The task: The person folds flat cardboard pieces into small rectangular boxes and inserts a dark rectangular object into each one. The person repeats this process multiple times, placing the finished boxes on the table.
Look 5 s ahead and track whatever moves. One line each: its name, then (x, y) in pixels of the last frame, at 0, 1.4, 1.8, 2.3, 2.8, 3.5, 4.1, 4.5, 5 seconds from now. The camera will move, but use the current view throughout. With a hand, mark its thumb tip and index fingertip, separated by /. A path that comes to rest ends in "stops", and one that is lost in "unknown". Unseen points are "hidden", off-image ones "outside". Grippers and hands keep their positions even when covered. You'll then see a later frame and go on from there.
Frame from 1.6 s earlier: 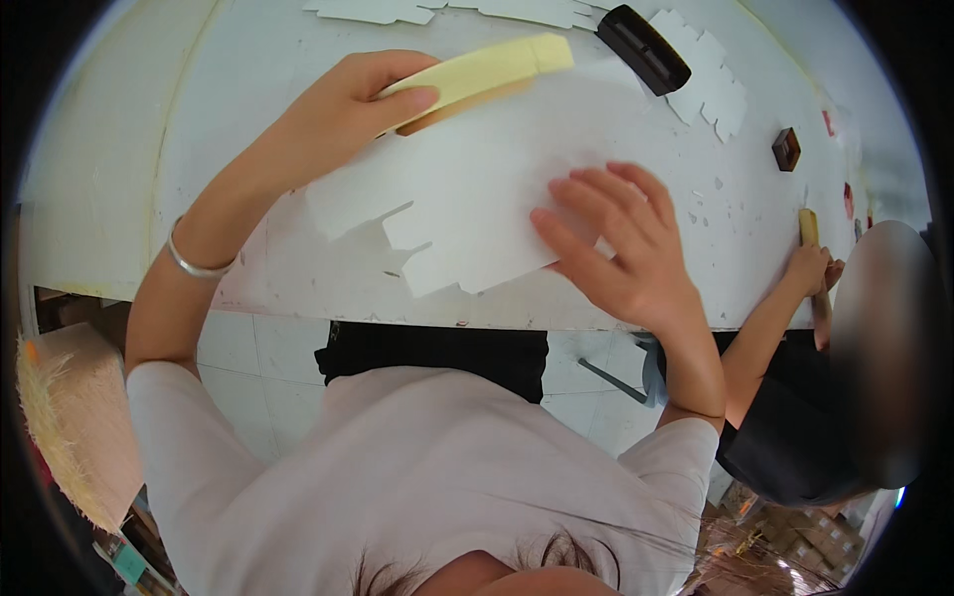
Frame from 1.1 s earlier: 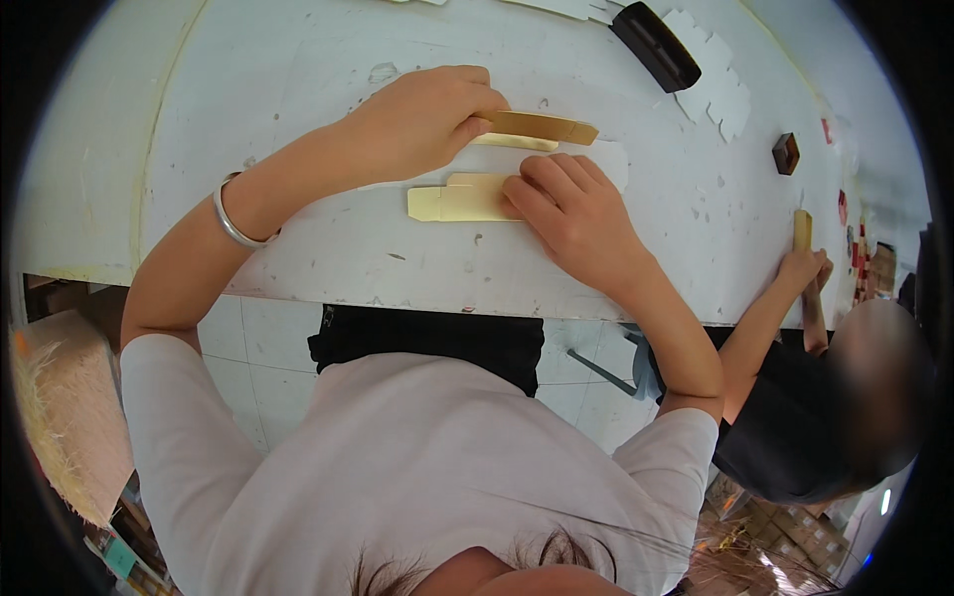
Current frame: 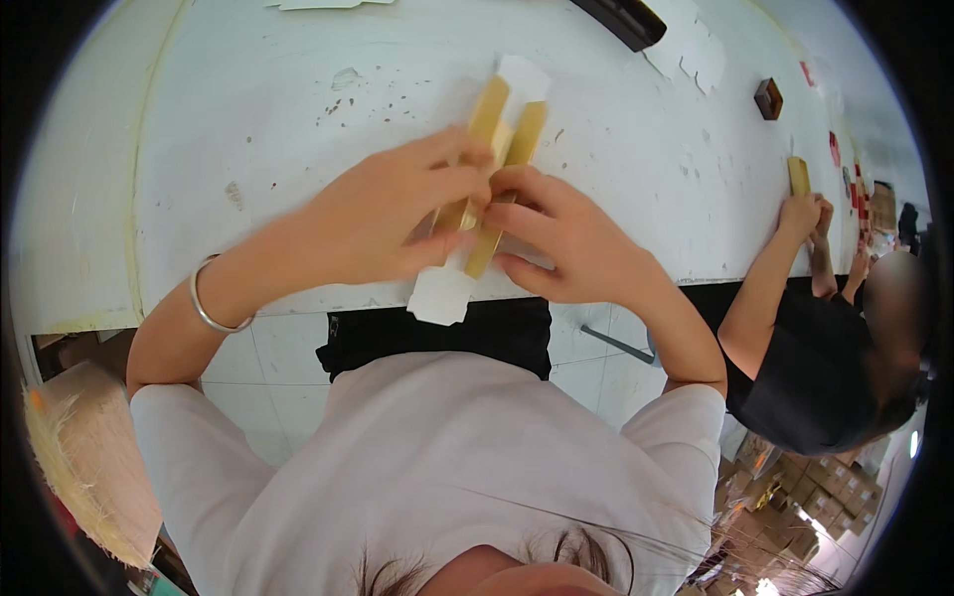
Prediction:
gold and white cardboard box: (483, 186) (496, 177) (510, 158) (503, 148) (504, 150) (515, 148) (517, 158) (510, 180) (492, 135)
left hand: (441, 221)/(472, 194) (499, 268)/(480, 233) (496, 248)/(498, 215) (480, 223)/(488, 181) (487, 242)/(491, 220) (491, 233)/(498, 225) (484, 235)/(479, 145) (449, 223)/(478, 126) (463, 234)/(492, 196)
right hand: (501, 262)/(492, 227) (525, 267)/(524, 241) (525, 245)/(534, 226) (509, 238)/(515, 197) (520, 253)/(512, 216) (514, 241)/(511, 218) (507, 251)/(493, 208) (592, 165)/(606, 113) (537, 208)/(520, 184)

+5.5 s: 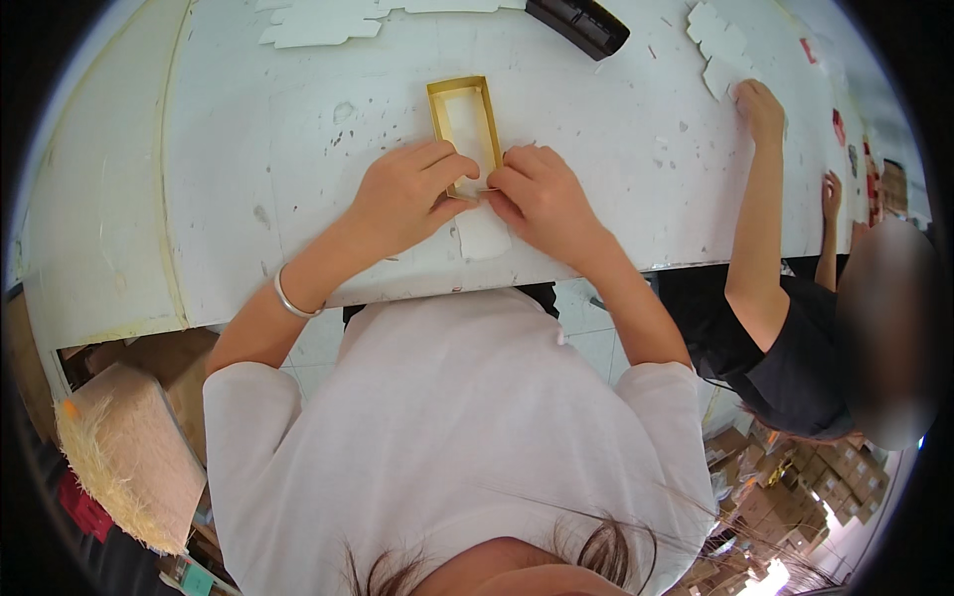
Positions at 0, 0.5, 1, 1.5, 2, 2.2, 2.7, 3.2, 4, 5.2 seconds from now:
gold and white cardboard box: (465, 139) (447, 137) (452, 128) (451, 127) (450, 127) (450, 128) (457, 160) (464, 152) (490, 150) (470, 185)
dark brown plastic tray insert: hidden hidden hidden hidden hidden hidden hidden (582, 17) (595, 9) (471, 178)
left hand: (463, 203)/(465, 180) (455, 200)/(452, 192) (457, 184)/(467, 155) (451, 167)/(463, 143) (445, 189)/(447, 179) (441, 197)/(453, 171) (415, 179)/(449, 115) (430, 187)/(435, 127) (438, 194)/(451, 125) (434, 200)/(470, 132)
right hand: (495, 196)/(498, 187) (501, 218)/(472, 184) (485, 189)/(483, 173) (484, 188)/(474, 168) (480, 195)/(472, 185) (492, 196)/(479, 189) (510, 203)/(499, 198) (504, 192)/(513, 125) (613, 44)/(619, 38) (552, 213)/(523, 167)

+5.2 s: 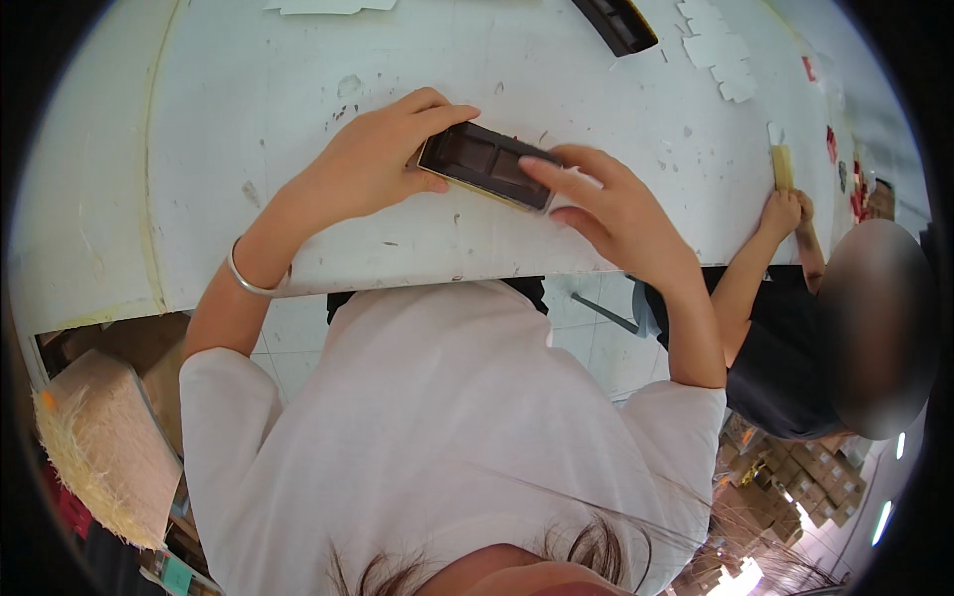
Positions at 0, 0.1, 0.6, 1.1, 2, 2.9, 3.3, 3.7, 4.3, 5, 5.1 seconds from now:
gold and white cardboard box: (486, 171) (483, 179) (491, 170) (564, 127) (723, 22) hidden hidden hidden hidden hidden hidden
gold and white cardboard box: hidden hidden hidden outside (537, 11) (533, 127) (538, 120) (532, 106) (533, 141) (521, 160) (519, 159)
dark brown plastic tray insert: (489, 164) (484, 173) (491, 165) (566, 123) (729, 19) hidden hidden hidden hidden hidden hidden
left hand: (434, 186)/(478, 118) (431, 182)/(481, 118) (422, 187)/(470, 122) (441, 178)/(464, 95) (414, 16)/outside (497, 155)/(497, 143) (518, 152)/(517, 130) (508, 118)/(498, 107) (484, 124)/(470, 84) (478, 120)/(512, 108) (482, 119)/(517, 103)
right hand: (557, 207)/(533, 158) (560, 207)/(522, 171) (485, 257)/(506, 166) (546, 167)/(559, 111) (573, 168)/(600, 137) (560, 175)/(564, 152) (563, 179)/(558, 152) (557, 153)/(550, 148) (526, 181)/(524, 135) (543, 201)/(551, 187) (537, 180)/(547, 169)

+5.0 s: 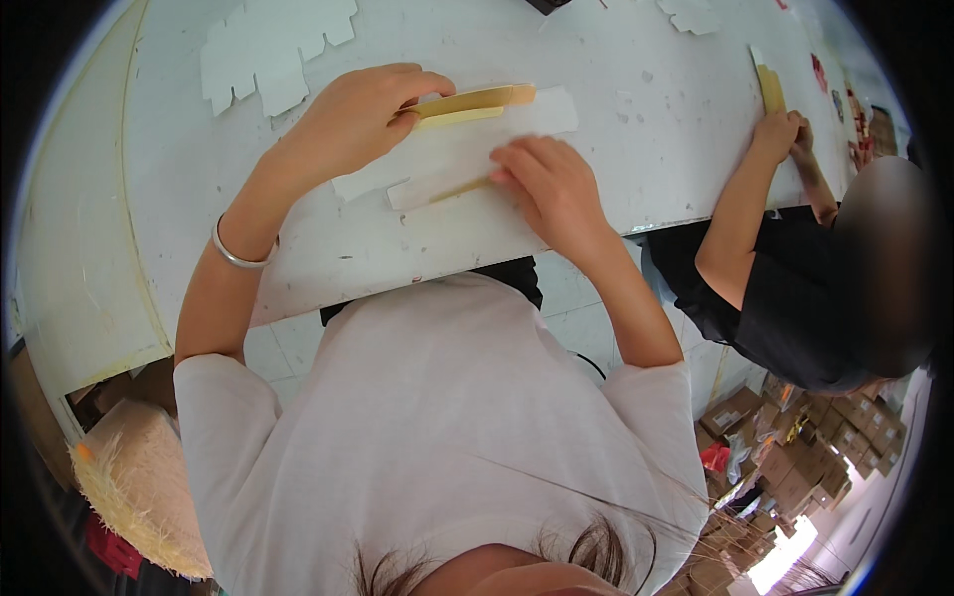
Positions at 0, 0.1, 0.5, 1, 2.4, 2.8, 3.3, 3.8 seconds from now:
gold and white cardboard box: (459, 145) (457, 143) (451, 144) (448, 129) (453, 126) (452, 124) (460, 119) (466, 124)
left hand: (408, 115)/(441, 94) (412, 113)/(442, 88) (432, 205)/(436, 180) (415, 100)/(407, 74) (447, 180)/(449, 170) (454, 199)/(452, 182) (451, 181)/(447, 168) (448, 185)/(452, 160)
right hand: (495, 181)/(498, 165) (485, 160)/(490, 147) (483, 188)/(483, 171) (491, 145)/(481, 147) (480, 193)/(462, 162) (484, 198)/(477, 185) (480, 178)/(479, 156) (472, 192)/(468, 171)

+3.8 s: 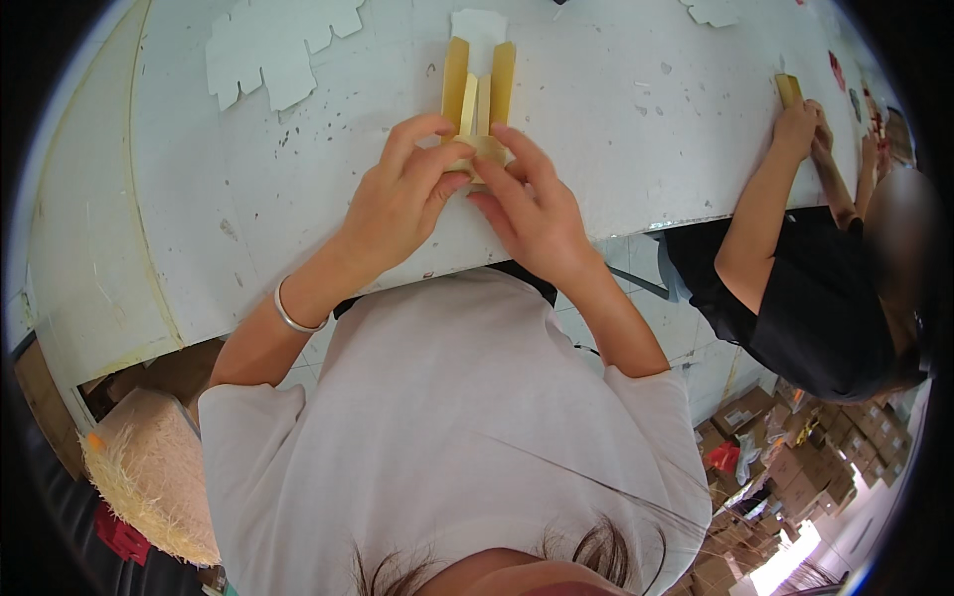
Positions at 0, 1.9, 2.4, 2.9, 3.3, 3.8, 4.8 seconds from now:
gold and white cardboard box: (477, 116) (456, 138) (444, 152) (473, 163) (466, 155) (469, 177) (430, 105)
left hand: (460, 179)/(464, 154) (433, 182)/(434, 113) (407, 168)/(428, 80) (421, 166)/(427, 101) (437, 188)/(444, 87) (450, 261)/(464, 235) (431, 173)/(435, 161)
right hand: (484, 187)/(480, 166) (481, 192)/(463, 168) (486, 149)/(465, 114) (457, 106)/(442, 104) (446, 98)/(442, 79) (541, 216)/(492, 201) (495, 187)/(454, 156)

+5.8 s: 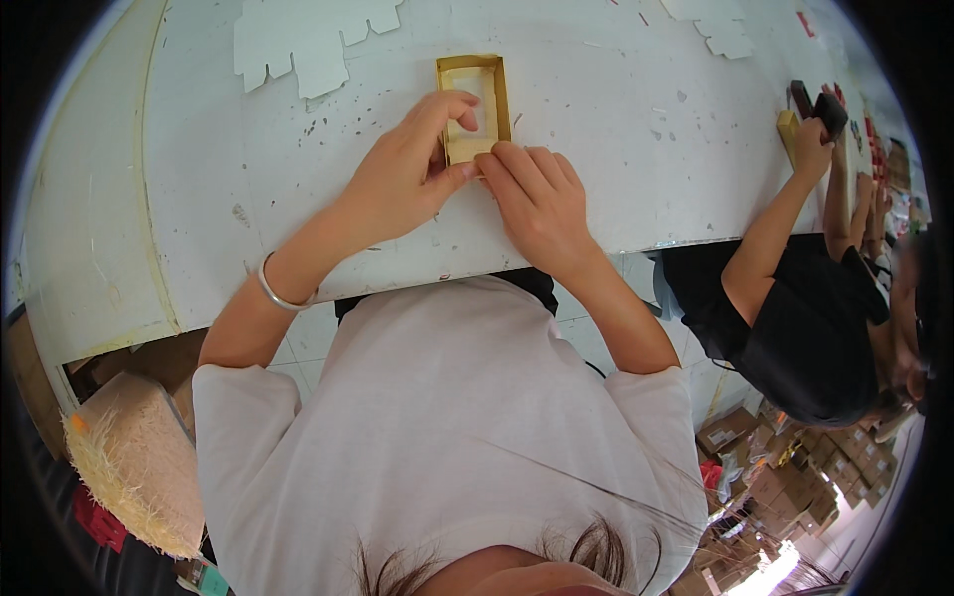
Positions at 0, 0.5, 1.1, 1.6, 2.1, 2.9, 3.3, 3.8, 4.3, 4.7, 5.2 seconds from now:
gold and white cardboard box: (474, 113) (473, 114) (468, 139) (466, 135) (492, 134) (513, 117) (513, 117) (506, 114) (498, 127) (489, 135) (501, 132)
dark brown plastic tray insert: hidden hidden hidden hidden hidden (610, 71) (668, 77) (557, 123) (501, 120) (491, 128) (503, 126)
stack of dark plastic trays: (830, 113) (830, 113) (830, 113) (830, 113) (678, 51) (640, 53) outside hidden hidden hidden hidden
left hand: (464, 169)/(466, 136) (459, 181)/(462, 162) (424, 162)/(473, 93) (431, 171)/(451, 98) (449, 174)/(458, 105) (593, 73)/(594, 86) outside (455, 158)/(489, 73) (459, 147)/(489, 82) (445, 142)/(493, 82) (464, 156)/(483, 99)
right hand: (494, 184)/(487, 160) (503, 181)/(488, 175) (509, 206)/(495, 185) (497, 187)/(509, 115) (614, 64)/(671, 34) (650, 117)/(644, 45) (715, 120)/(694, 64) (586, 160)/(559, 117) (552, 144)/(514, 92) (568, 158)/(532, 119) (535, 171)/(545, 104)

